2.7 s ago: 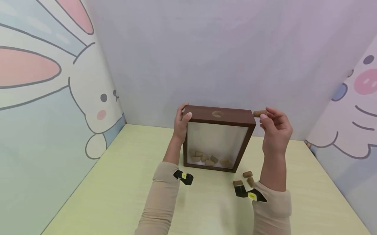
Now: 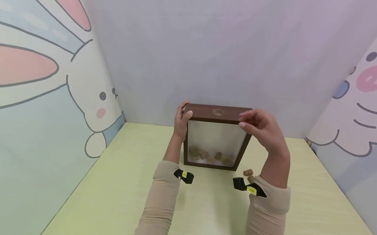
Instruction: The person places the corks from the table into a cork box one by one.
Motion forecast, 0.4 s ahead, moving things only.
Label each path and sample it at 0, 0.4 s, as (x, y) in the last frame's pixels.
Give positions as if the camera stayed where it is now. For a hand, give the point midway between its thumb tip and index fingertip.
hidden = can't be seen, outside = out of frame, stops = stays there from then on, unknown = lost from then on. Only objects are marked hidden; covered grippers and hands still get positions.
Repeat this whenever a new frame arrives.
right hand: (243, 123) (251, 138)

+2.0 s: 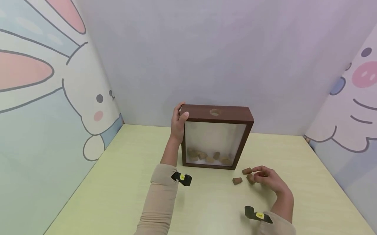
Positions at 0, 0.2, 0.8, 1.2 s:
brown cork: (251, 179) (251, 179) (253, 178) (253, 166)
right hand: (255, 177) (253, 180) (255, 181) (255, 168)

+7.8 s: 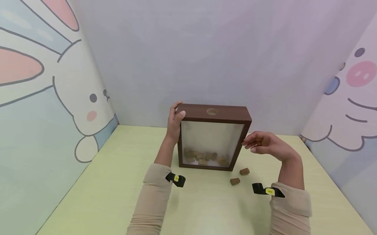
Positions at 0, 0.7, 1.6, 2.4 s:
brown cork: (244, 172) (244, 172) (244, 171) (247, 163)
right hand: (251, 147) (250, 158) (248, 172) (252, 165)

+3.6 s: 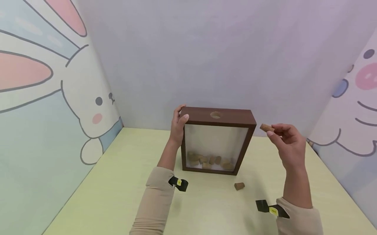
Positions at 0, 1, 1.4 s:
brown cork: (266, 129) (249, 103) (235, 102)
right hand: (275, 131) (256, 101) (238, 98)

